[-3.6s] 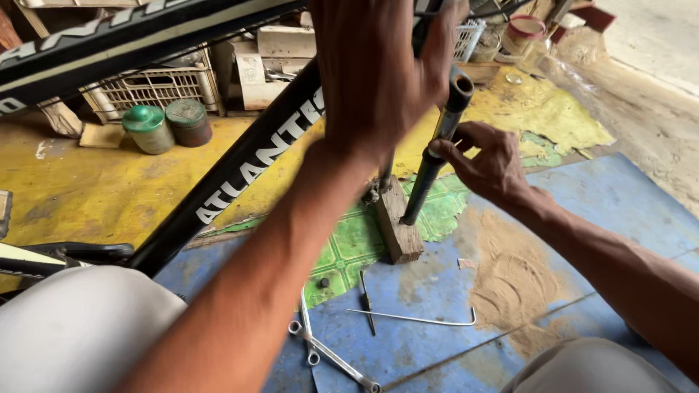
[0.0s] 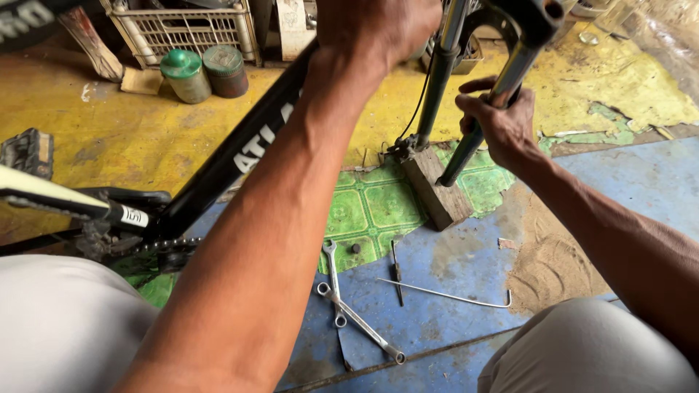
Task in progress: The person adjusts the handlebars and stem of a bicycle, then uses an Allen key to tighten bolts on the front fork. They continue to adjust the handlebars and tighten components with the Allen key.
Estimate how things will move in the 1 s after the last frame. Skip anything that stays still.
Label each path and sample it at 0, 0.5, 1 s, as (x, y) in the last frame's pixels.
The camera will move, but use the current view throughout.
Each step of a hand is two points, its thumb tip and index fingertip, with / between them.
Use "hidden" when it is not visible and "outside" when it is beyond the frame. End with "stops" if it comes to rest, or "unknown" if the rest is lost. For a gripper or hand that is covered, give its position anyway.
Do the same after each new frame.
black Atlantis bicycle: (268, 133) (238, 123) (302, 85)
right hand: (460, 98)/(464, 87) (455, 81)/(460, 86) (457, 86)/(462, 90)

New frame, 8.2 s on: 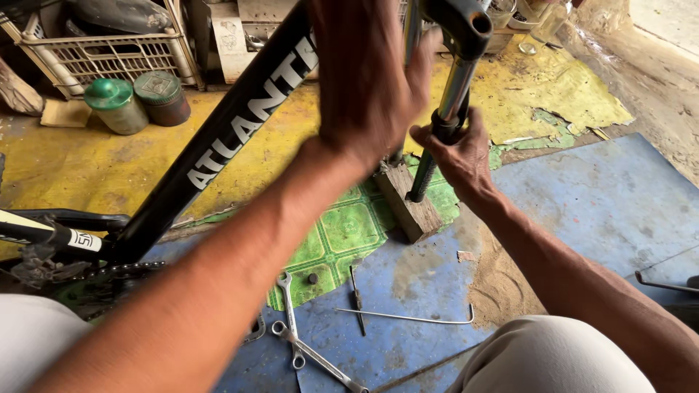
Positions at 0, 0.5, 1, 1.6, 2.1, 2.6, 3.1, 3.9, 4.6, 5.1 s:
long L-shaped Allen key: (407, 318) (407, 318) (407, 318) (414, 296) (508, 217) (503, 216) (518, 199) (519, 198) (521, 217) (509, 215)
black Atlantis bicycle: (249, 118) (253, 108) (252, 115) (251, 113) (249, 102) (244, 100) (240, 101) (244, 102) stops
right hand: (413, 133)/(444, 119) (433, 130)/(455, 105) (440, 175)/(459, 152) (391, 285)/(391, 282) (482, 189)/(477, 176) (471, 178)/(469, 155) (486, 167)/(478, 149) (486, 162)/(477, 149) (477, 154)/(467, 141) (473, 162)/(465, 147)

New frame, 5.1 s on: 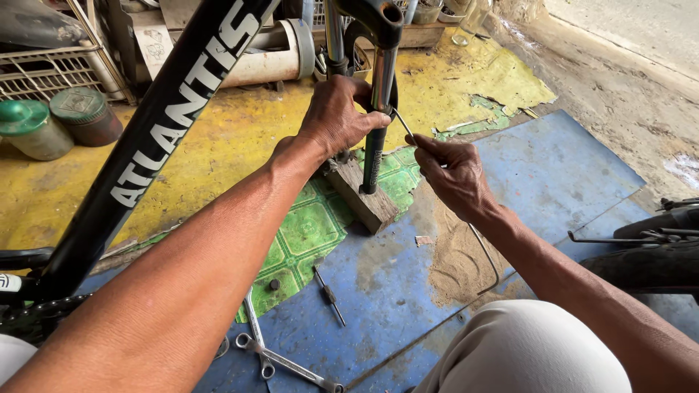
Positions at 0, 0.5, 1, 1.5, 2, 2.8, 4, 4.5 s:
long L-shaped Allen key: (451, 196) (464, 179) (463, 180) (457, 199) (453, 194) (461, 182) (486, 192) (449, 202)
right hand: (416, 152)/(406, 138) (420, 144)/(410, 134) (429, 139)/(421, 128) (413, 144)/(405, 133) (412, 145)/(403, 135) (418, 141)/(406, 135) (444, 148)/(432, 141) (418, 153)/(408, 145)

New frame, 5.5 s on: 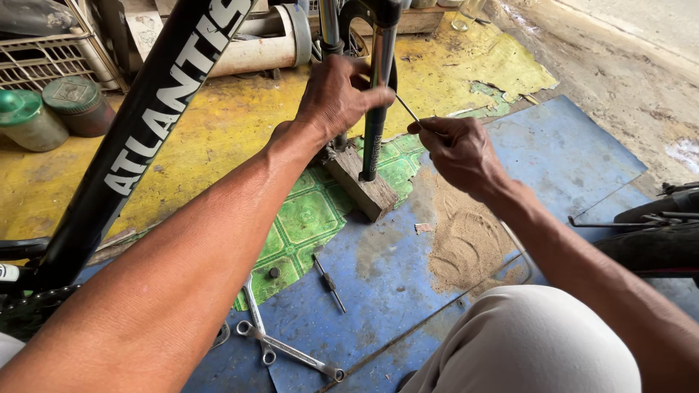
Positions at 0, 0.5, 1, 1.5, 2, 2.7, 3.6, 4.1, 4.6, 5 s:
long L-shaped Allen key: (464, 174) (444, 181) (440, 187) (443, 187) (447, 183) (451, 182) (455, 164) (457, 169) (460, 141) (425, 216)
left hand: (389, 99)/(382, 89) (386, 68)/(376, 68) (371, 95)/(376, 82) (374, 102)/(375, 86) (380, 100)/(377, 83) (380, 98)/(374, 83) (381, 101)/(384, 84) (384, 96)/(385, 81) (387, 94)/(389, 75) (387, 89)/(387, 72)
right hand: (423, 134)/(411, 132) (411, 136)/(399, 134) (402, 134)/(391, 135) (406, 137)/(395, 134) (406, 132)/(395, 130) (406, 130)/(396, 128) (417, 135)/(408, 134) (417, 130)/(408, 125) (422, 123)/(411, 121) (390, 184)/(382, 186)

